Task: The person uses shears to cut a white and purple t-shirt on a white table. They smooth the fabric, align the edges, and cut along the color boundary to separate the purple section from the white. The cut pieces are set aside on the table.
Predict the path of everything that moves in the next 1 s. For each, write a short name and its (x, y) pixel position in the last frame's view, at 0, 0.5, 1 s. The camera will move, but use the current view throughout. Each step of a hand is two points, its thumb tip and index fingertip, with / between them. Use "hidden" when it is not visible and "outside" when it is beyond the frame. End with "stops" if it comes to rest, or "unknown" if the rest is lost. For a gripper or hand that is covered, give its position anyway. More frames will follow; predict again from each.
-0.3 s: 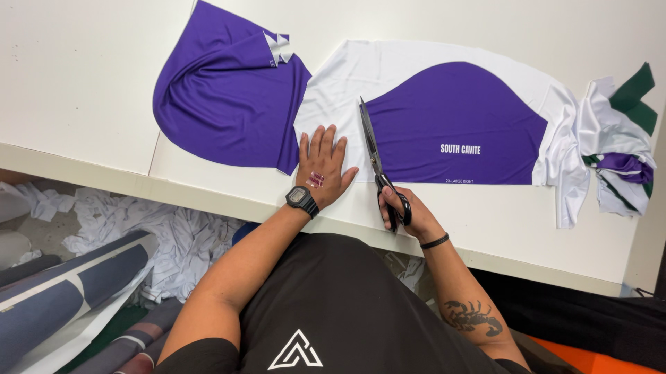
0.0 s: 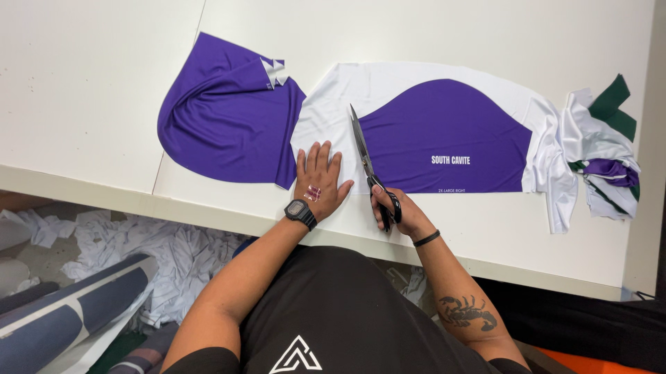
black-handled fabric shears: (369, 173) (364, 159) (350, 135)
right hand: (375, 185)/(375, 206) (368, 166)/(369, 189) (354, 138)/(355, 167)

